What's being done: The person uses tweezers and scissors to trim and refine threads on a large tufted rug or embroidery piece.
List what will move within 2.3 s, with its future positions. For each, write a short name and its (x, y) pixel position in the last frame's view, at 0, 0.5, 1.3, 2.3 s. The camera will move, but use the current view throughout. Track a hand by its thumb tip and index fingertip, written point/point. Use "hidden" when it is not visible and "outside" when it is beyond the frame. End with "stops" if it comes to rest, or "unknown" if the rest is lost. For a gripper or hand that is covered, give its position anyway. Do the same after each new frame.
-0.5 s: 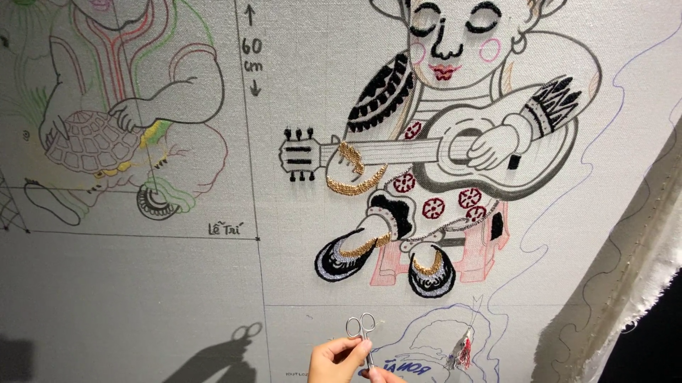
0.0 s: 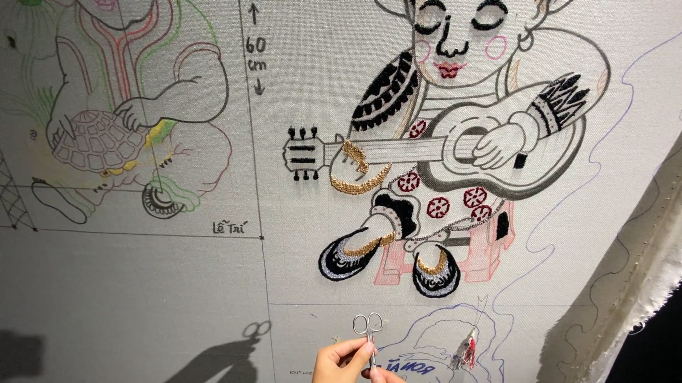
small silver scissors: (370, 343) (376, 344) outside outside
left hand: (368, 348)/(373, 343) (376, 353)/(376, 350) outside outside

